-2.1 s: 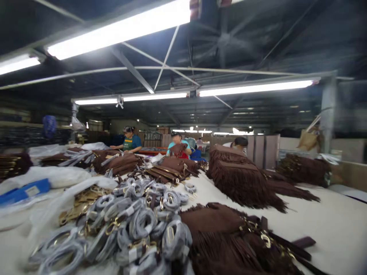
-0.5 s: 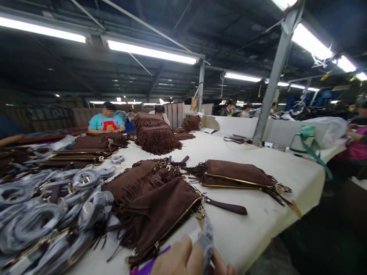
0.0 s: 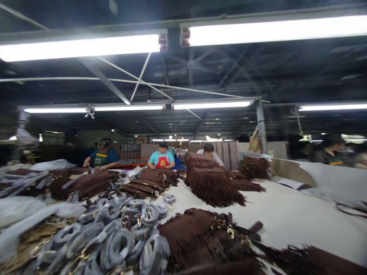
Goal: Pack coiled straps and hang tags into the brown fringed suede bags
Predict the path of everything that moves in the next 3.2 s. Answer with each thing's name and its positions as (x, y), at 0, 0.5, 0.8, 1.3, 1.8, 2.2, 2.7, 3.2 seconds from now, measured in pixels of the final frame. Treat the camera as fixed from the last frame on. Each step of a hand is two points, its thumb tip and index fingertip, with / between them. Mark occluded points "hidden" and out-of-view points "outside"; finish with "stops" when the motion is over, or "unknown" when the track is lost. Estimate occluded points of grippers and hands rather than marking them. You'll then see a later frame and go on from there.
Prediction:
brown fringed suede bag: (224, 269) outside outside outside outside outside outside outside

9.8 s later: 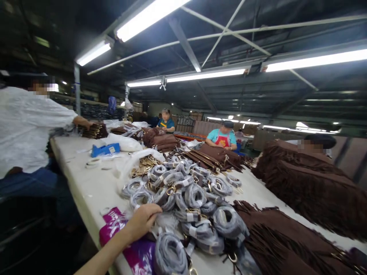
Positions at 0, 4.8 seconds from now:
left hand: (155, 212)/(161, 214) outside

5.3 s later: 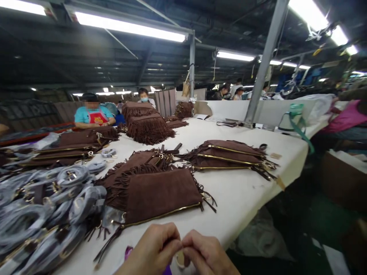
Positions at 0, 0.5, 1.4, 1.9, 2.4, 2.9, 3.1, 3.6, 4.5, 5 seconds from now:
brown fringed suede bag: (158, 193) (158, 193) (139, 194) (139, 196) (140, 199) (151, 201) (152, 201) (153, 200) stops
brown paper hang tag: (181, 260) (190, 235) (201, 203) hidden hidden hidden hidden (231, 199) (238, 202) (236, 202)
left hand: (180, 246)/(176, 258) (156, 218)/(157, 225) (179, 176)/(179, 178) unknown

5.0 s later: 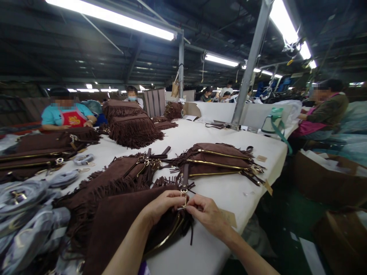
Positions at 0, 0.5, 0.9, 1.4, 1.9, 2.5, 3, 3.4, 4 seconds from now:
brown paper hang tag: (228, 218) (228, 218) (228, 218) hidden hidden hidden (214, 232) (192, 225) (194, 211)
left hand: (188, 202)/(188, 208) (185, 222)/(189, 194) (180, 220)/(188, 191) (183, 199)/(183, 179) (191, 210)/(188, 214) (192, 209)/(187, 213) (180, 200)/(181, 199) (180, 196)/(179, 197) (180, 200)/(180, 199)
right hand: (187, 206)/(187, 212) (190, 214)/(189, 220) (191, 216)/(190, 221) (188, 209)/(187, 212) (188, 201)/(189, 205) (188, 201)/(187, 202) (193, 210)/(194, 205) (188, 232)/(183, 218) (194, 199)/(199, 209)

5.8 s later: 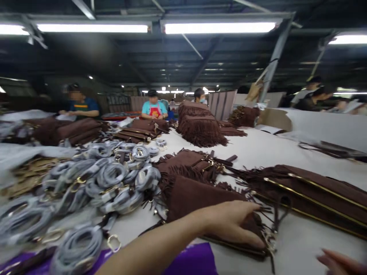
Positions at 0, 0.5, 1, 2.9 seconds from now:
left hand: (261, 248)/(263, 210) (92, 193)/(101, 195) (51, 238)/(67, 220) unknown

